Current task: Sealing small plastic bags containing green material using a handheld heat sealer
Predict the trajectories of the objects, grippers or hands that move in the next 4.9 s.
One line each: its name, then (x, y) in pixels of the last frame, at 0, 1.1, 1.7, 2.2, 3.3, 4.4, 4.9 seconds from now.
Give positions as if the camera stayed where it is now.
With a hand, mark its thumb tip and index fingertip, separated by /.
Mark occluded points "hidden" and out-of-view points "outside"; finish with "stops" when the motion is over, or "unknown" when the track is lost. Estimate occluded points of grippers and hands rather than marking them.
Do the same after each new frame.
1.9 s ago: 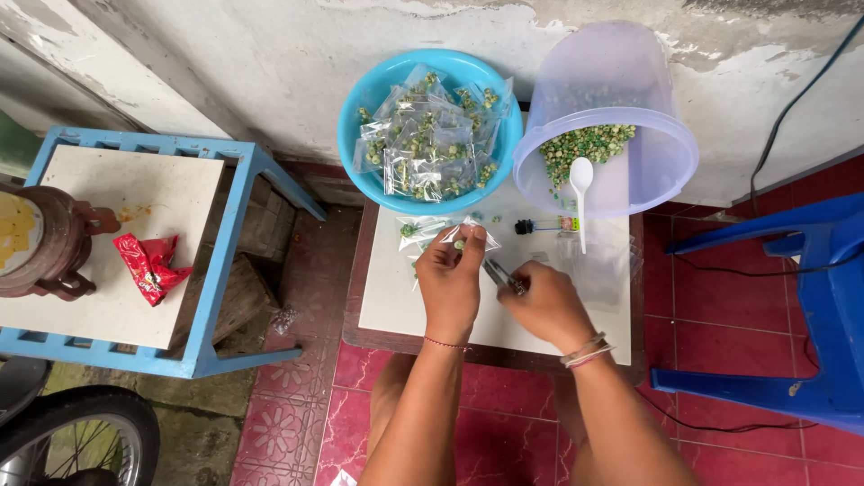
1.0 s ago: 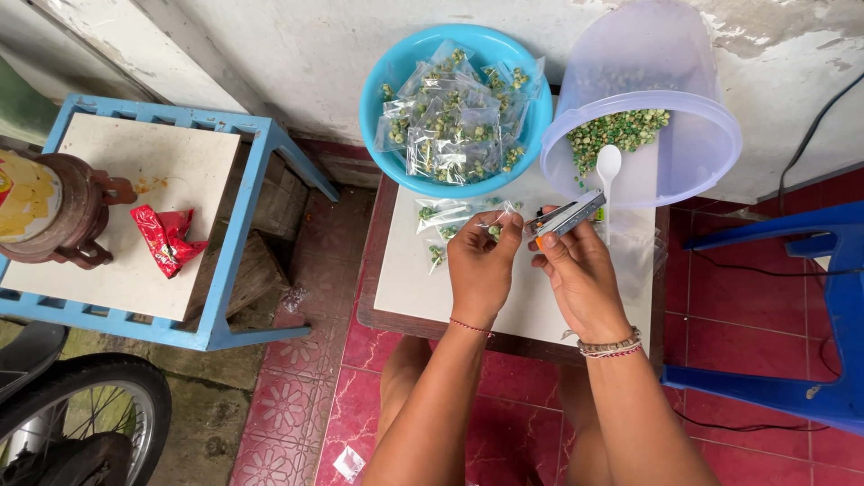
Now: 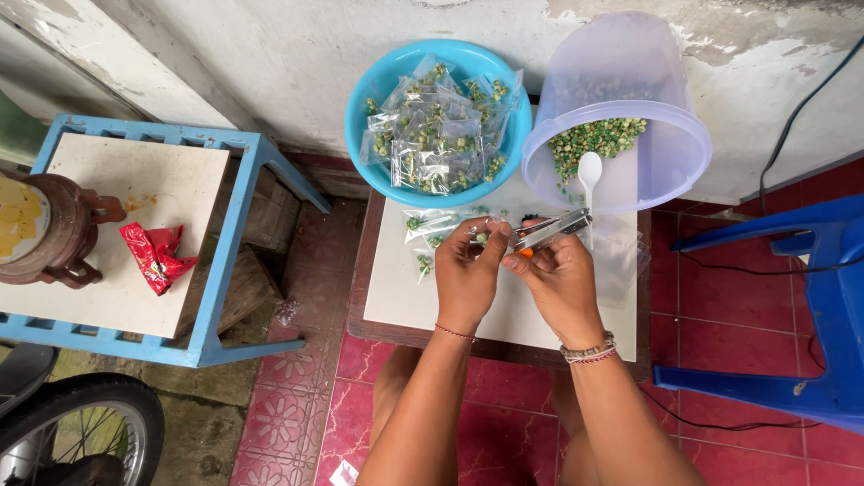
small clear bag of green peas: (487, 235) (495, 234) (508, 232) (499, 237) (503, 235) (514, 237) (511, 235)
left hand: (509, 228)/(507, 227) (502, 234)/(506, 233) (509, 225)/(507, 216) (502, 221)/(493, 210) (499, 220)/(492, 212) (517, 236)/(529, 220) (511, 235)/(522, 217)
right hand: (504, 257)/(525, 225) (497, 255)/(515, 237) (497, 249)/(517, 233) (500, 250)/(522, 235) (505, 245)/(524, 232) (511, 238)/(524, 225) (507, 238)/(518, 229)

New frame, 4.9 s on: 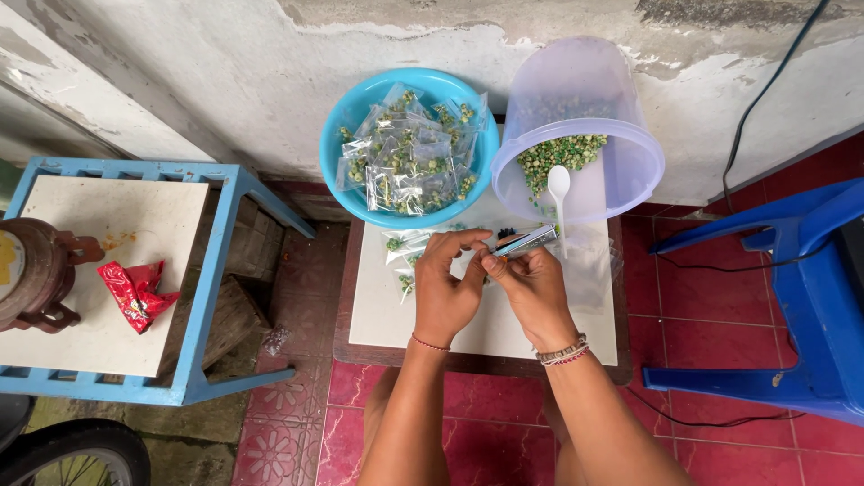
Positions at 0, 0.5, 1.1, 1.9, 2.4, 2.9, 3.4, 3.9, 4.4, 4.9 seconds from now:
metal stapler with orange tips: (525, 242) (539, 237) (545, 235) (563, 234) (471, 288) (473, 299) (483, 310) stops
small clear bag of green peas: (483, 251) (489, 259) (491, 267) (469, 248) (394, 189) (397, 182) hidden hidden hidden hidden
small clear bag of green peas: hidden hidden hidden hidden (446, 242) (446, 242) (487, 219) (492, 236) (487, 239) (480, 239)
left hand: (482, 252)/(490, 234) (486, 248)/(493, 248) (503, 269)/(499, 260) (481, 264)/(461, 237) (395, 203)/(383, 201) (401, 208)/(384, 181) (469, 245)/(479, 227) (495, 249)/(486, 245) (484, 240)/(485, 238) (487, 241)/(471, 232)
right hand: (480, 254)/(491, 244) (494, 246)/(506, 237) (500, 245)/(515, 236) (521, 233)/(538, 232) (464, 312)/(484, 304) (471, 328)/(484, 317) (505, 246)/(501, 234) (496, 251)/(497, 250) (502, 253)/(498, 244) (502, 244)/(494, 245)

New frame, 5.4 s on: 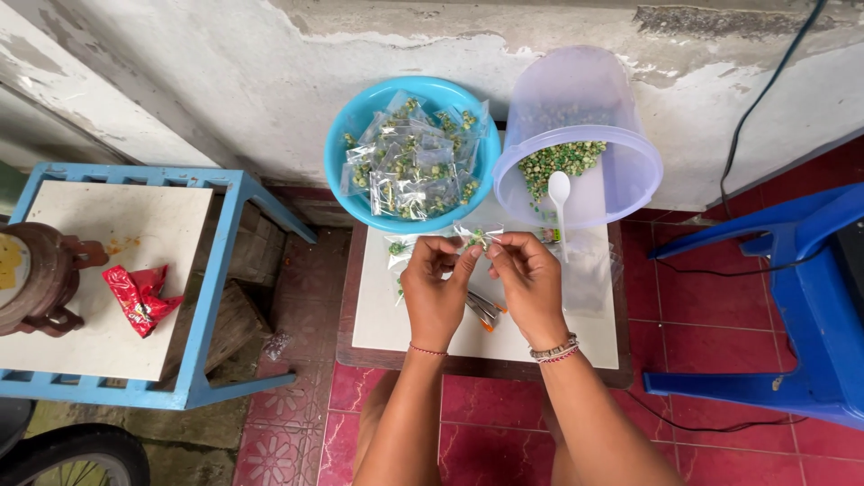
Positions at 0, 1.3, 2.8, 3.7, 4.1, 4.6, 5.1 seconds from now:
small clear bag of green peas: (477, 239) (447, 246) (482, 270) (494, 247) (487, 252) stops
left hand: (478, 248)/(453, 253) (406, 223)/(401, 199) (461, 265)/(459, 241) (484, 248)/(484, 238) (469, 245)/(470, 235) (471, 249)/(470, 235) (469, 250)/(468, 243)
right hand: (495, 249)/(495, 242) (452, 288)/(449, 281) (508, 252)/(500, 246) (516, 243)/(510, 237) (514, 243)/(507, 238) (509, 248)/(511, 237) (510, 251)/(511, 245)

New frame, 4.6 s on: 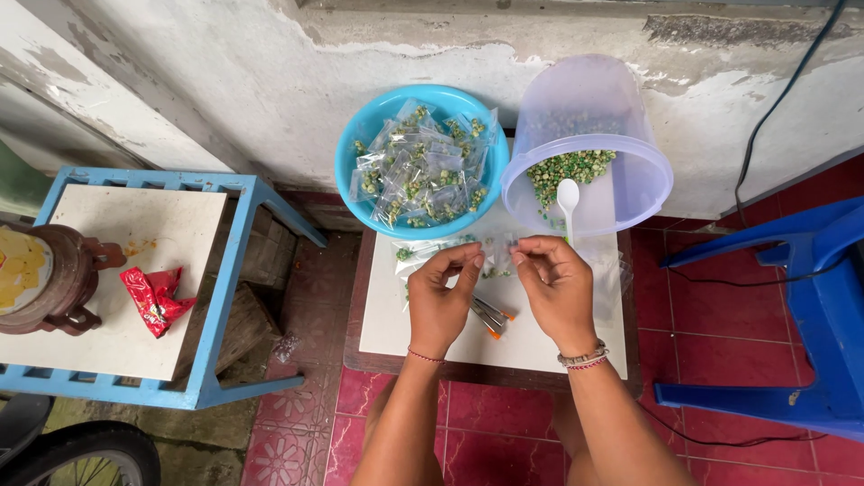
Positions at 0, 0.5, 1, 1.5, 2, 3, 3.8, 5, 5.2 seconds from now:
small clear bag of green peas: (497, 261) (494, 266) (488, 262) (486, 264) (490, 267) (488, 274) (498, 274) (512, 236) (511, 243)
left hand: (480, 257)/(479, 243) (477, 258)/(477, 251) (464, 256)/(473, 251) (464, 261)/(472, 258) (468, 268)/(475, 260) (483, 270)/(478, 253) (485, 267)/(484, 257) (520, 267)/(511, 259) (509, 259)/(508, 252)
right hand: (518, 257)/(520, 246) (519, 259)/(520, 254) (513, 259)/(509, 251) (511, 263)/(508, 259) (517, 266)/(515, 264) (510, 265)/(511, 256) (516, 266)/(517, 256) (522, 254)/(521, 245) (516, 258)/(522, 237)

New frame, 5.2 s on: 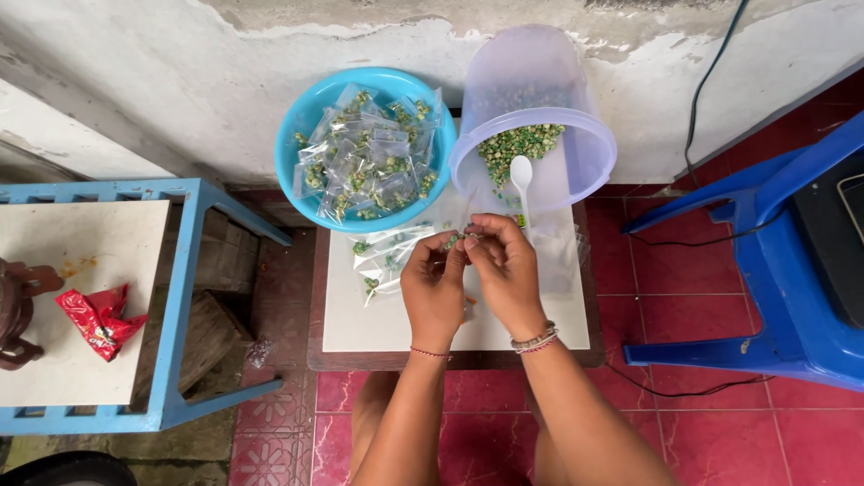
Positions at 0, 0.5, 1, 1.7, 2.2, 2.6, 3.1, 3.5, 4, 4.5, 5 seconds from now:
small clear bag of green peas: (462, 227) (449, 214) (446, 235) (455, 240) (454, 244) (454, 252) (447, 240) (454, 233) (456, 236) (452, 240) (445, 244)
left hand: (461, 243)/(460, 237) (453, 238)/(454, 232) (445, 237)/(446, 231) (442, 236)/(442, 229) (438, 241)/(437, 235) (434, 242)/(430, 243) (426, 243)/(426, 233) (441, 243)/(427, 227) (450, 246)/(448, 232) stops
right hand: (470, 241)/(474, 219) (464, 235)/(465, 228) (464, 242)/(459, 236) (477, 234)/(470, 222) (475, 232)/(472, 234) (471, 237)/(473, 227) (451, 254)/(462, 222) (452, 251)/(458, 228) (462, 254)/(460, 226) (461, 251)/(455, 237) (462, 250)/(457, 240)

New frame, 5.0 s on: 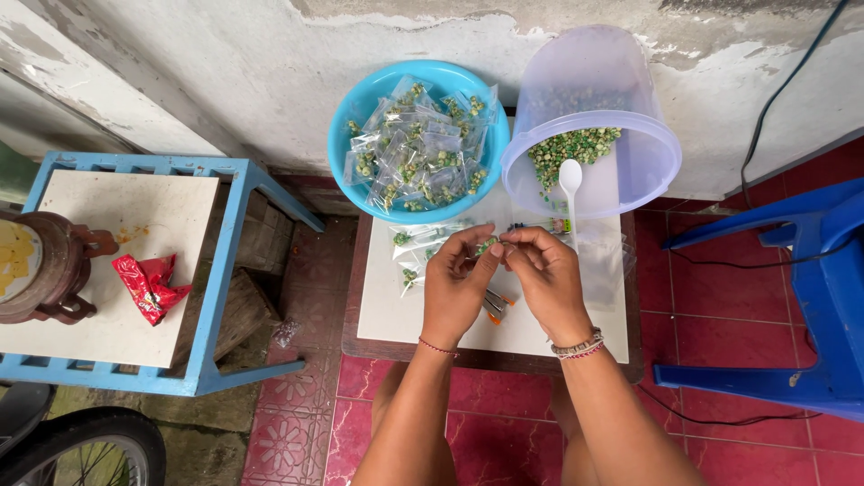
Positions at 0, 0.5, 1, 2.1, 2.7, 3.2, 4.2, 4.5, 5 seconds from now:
left hand: (500, 246)/(493, 229) (495, 246)/(492, 236) (491, 241)/(491, 232) (479, 240)/(480, 230) (478, 240)/(478, 236) (476, 241)/(475, 234) (470, 239)/(470, 233) (466, 241)/(472, 235) (475, 246)/(482, 243)
right hand: (506, 250)/(502, 240) (507, 250)/(501, 239) (514, 242)/(508, 235) (521, 237)/(525, 230) (523, 238)/(529, 234) (523, 237)/(524, 228) (516, 238)/(516, 230) (512, 241)/(512, 230) (523, 248)/(520, 241)

